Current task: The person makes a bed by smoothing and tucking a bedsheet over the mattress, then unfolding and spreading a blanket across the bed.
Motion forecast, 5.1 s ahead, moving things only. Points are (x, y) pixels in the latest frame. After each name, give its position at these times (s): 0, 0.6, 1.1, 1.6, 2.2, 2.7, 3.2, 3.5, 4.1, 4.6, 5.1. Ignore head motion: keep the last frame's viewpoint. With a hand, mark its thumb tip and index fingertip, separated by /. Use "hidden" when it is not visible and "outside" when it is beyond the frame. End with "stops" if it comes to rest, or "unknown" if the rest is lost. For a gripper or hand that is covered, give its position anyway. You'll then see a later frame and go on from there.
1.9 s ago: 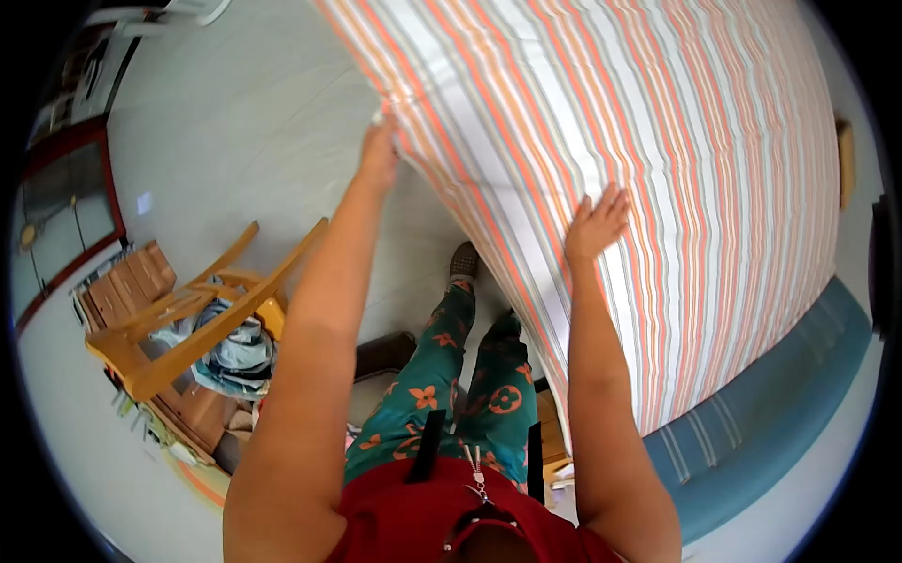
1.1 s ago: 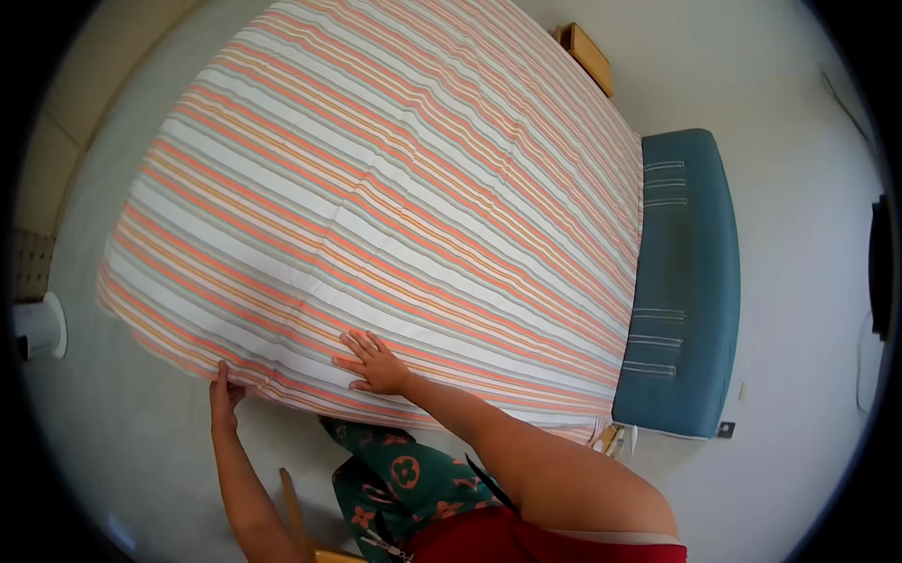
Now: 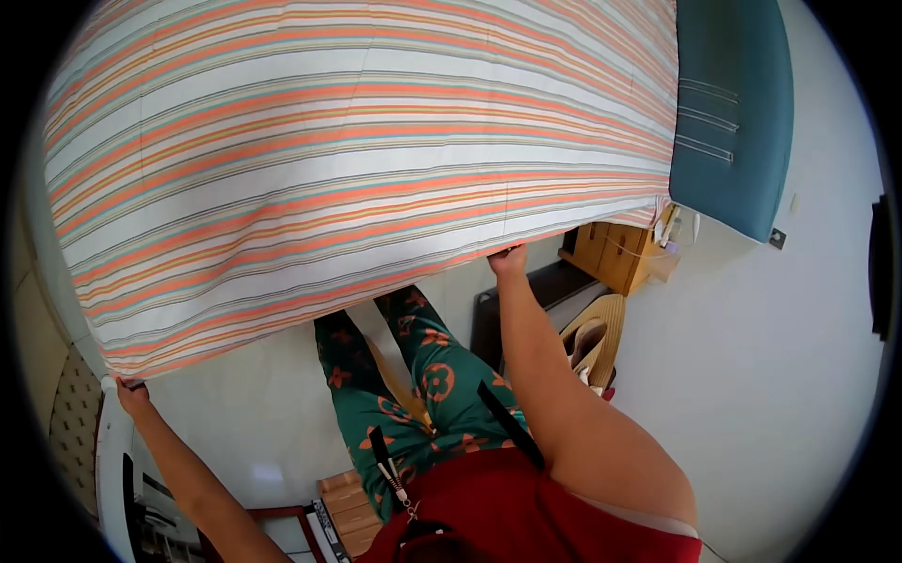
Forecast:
orange and white striped bedsheet: (395, 84) (389, 90) (411, 93) (429, 64) outside outside (609, 45) (626, 68) (570, 50) (554, 56) (541, 71)
left hand: (115, 373)/(119, 376) (120, 389)/(126, 388) (111, 327)/(89, 327) (126, 289)/(104, 276) (378, 273)/(330, 215) (359, 271)/(324, 212) (489, 173)/(479, 129) (518, 153)/(502, 117) (525, 149)/(499, 109) (515, 149)/(494, 110) (600, 199)/(602, 171)
right hand: (524, 232)/(510, 223) (501, 258)/(509, 257) (529, 220)/(546, 219) (545, 195)/(554, 182) (500, 210)/(512, 173) (586, 183)/(599, 172) (639, 184)/(646, 184) (656, 179)/(665, 190) (658, 183)/(660, 194) (668, 186)/(671, 188) (675, 183)/(677, 189)

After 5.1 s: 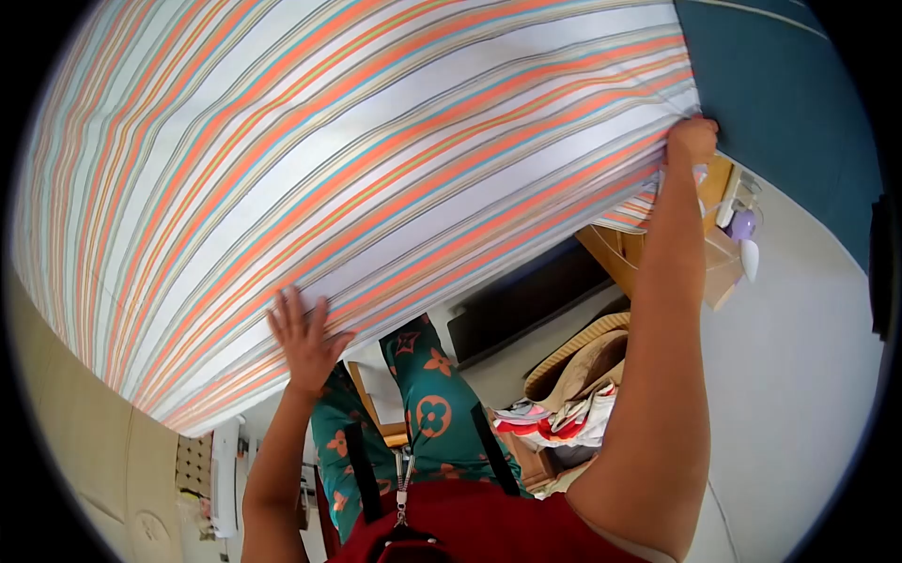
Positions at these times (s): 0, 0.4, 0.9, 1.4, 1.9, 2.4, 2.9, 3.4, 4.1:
orange and white striped bedsheet: (268, 113) (237, 172) (201, 215) (170, 201) (114, 315) (105, 399) (98, 321) (108, 373) (132, 424)
left hand: (350, 336)/(323, 299) (323, 366)/(299, 344) (262, 406)/(259, 402) (270, 410)/(267, 406) (196, 403)/(183, 404) (182, 415)/(194, 426) (185, 410)/(193, 425) (207, 434)/(217, 426) (193, 431)/(195, 421)
right hand: (700, 121)/(706, 132) (596, 94)/(618, 65) (381, 76)/(393, 27) (252, 187)/(220, 160) (224, 387)/(207, 383) unknown

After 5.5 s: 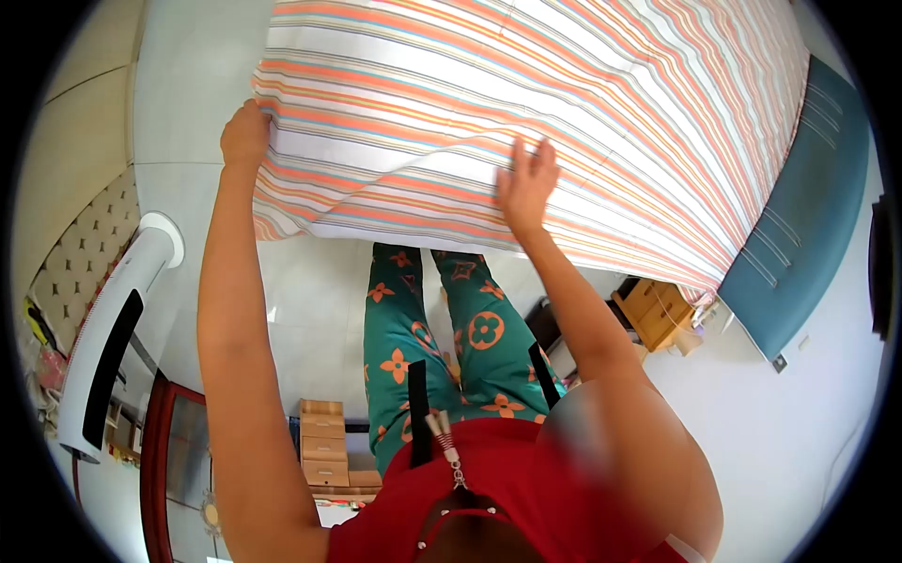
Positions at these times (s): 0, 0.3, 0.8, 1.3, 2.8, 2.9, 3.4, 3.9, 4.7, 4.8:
orange and white striped bedsheet: (585, 70) (604, 50) outside outside outside outside outside outside outside hidden
left hand: (265, 117)/(254, 114) (249, 112)/(243, 111) (185, 190)/(186, 191) (107, 270)/(110, 267) unknown
right hand: (500, 170)/(520, 141) (403, 156)/(417, 109) (342, 170)/(373, 141) (301, 201)/(336, 164) unknown

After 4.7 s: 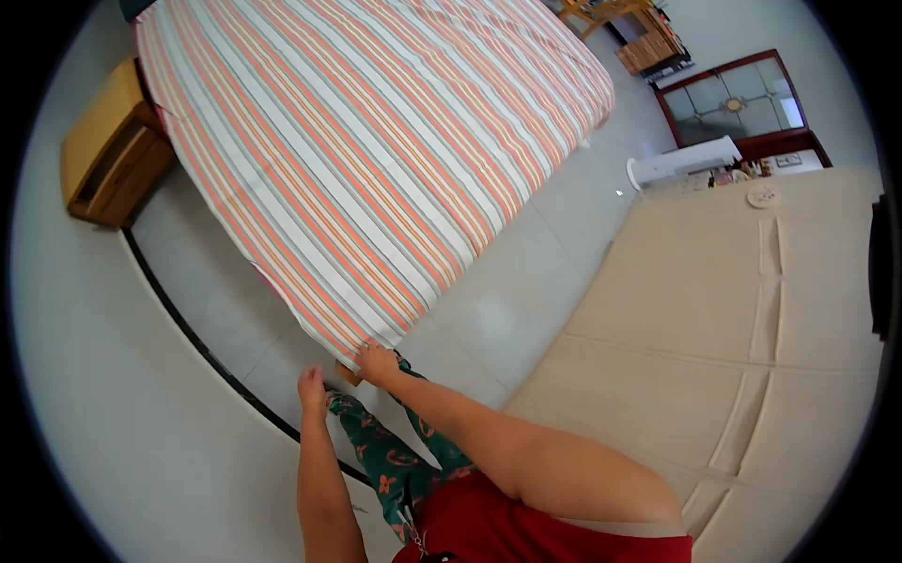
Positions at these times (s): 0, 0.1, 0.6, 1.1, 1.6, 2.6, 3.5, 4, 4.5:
orange and white striped bedsheet: (388, 99) (370, 118) (366, 139) (346, 119) (343, 90) (293, 21) outside (353, 54) (353, 54)
left hand: (318, 368)/(319, 369) (317, 348)/(319, 350) (314, 331)/(312, 346) (303, 345)/(305, 353) (271, 381)/(274, 387) (204, 126)/(198, 113) (173, 114)/(167, 122) (158, 144)/(156, 151) (132, 53)/(131, 55)
right hand: (361, 375)/(367, 354) (351, 374)/(364, 351) (360, 374)/(361, 370) (328, 361)/(329, 348) (317, 310)/(331, 262) (273, 208)/(276, 176) (220, 123)/(238, 94) (200, 92)/(210, 70) (151, 52)/(155, 43)

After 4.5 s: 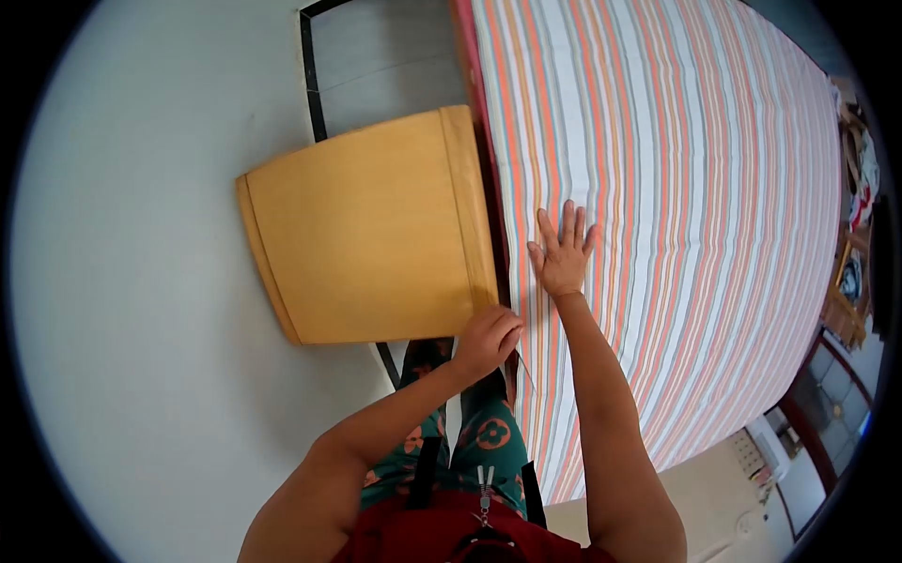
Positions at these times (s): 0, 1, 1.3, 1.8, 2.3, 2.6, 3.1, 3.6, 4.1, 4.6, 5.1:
orange and white striped bedsheet: (691, 232) (602, 27) (592, 18) (657, 21) (668, 49) (674, 45) (679, 55) (683, 124) (688, 167) (680, 171) (685, 139)
left hand: (521, 327)/(517, 324) (391, 115)/(376, 99) (391, 113)/(375, 97) (401, 110)/(385, 89) (551, 15)/outside outside outside outside outside outside outside
right hand: (534, 241)/(545, 211) (482, 52)/(494, 26) (470, 36)/(478, 9) outside (595, 49)/(620, 49) (595, 45)/(621, 45) unknown

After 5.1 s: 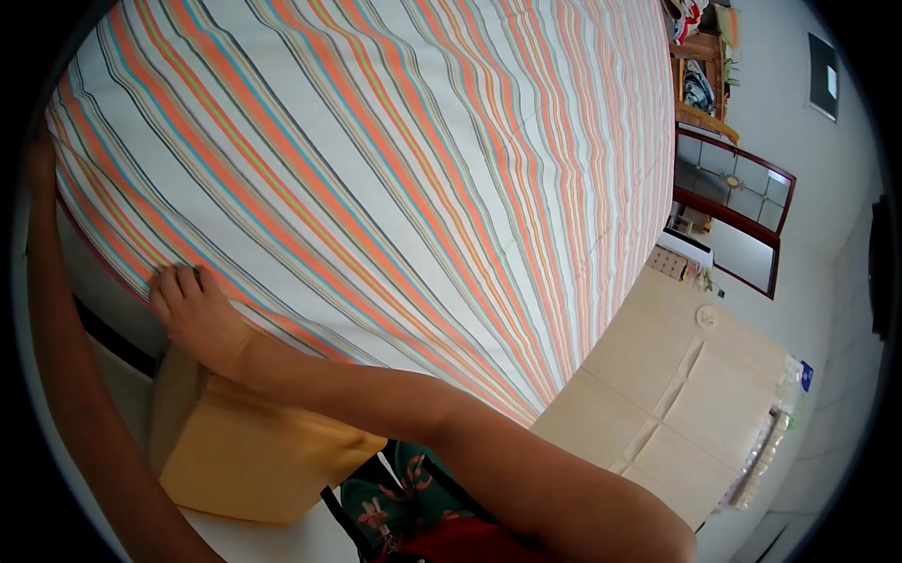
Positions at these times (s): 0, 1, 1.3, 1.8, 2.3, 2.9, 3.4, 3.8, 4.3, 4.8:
orange and white striped bedsheet: (465, 183) (440, 176) (452, 184) (475, 180) (509, 146) (496, 73) (496, 66) (502, 56) (505, 53) (536, 115)
right hand: (173, 313)/(166, 271) (146, 299)/(144, 292) (142, 321)/(133, 303) (285, 201)/(300, 148) (285, 203)/(303, 148) outside outside outside outside (227, 142)/(242, 78)

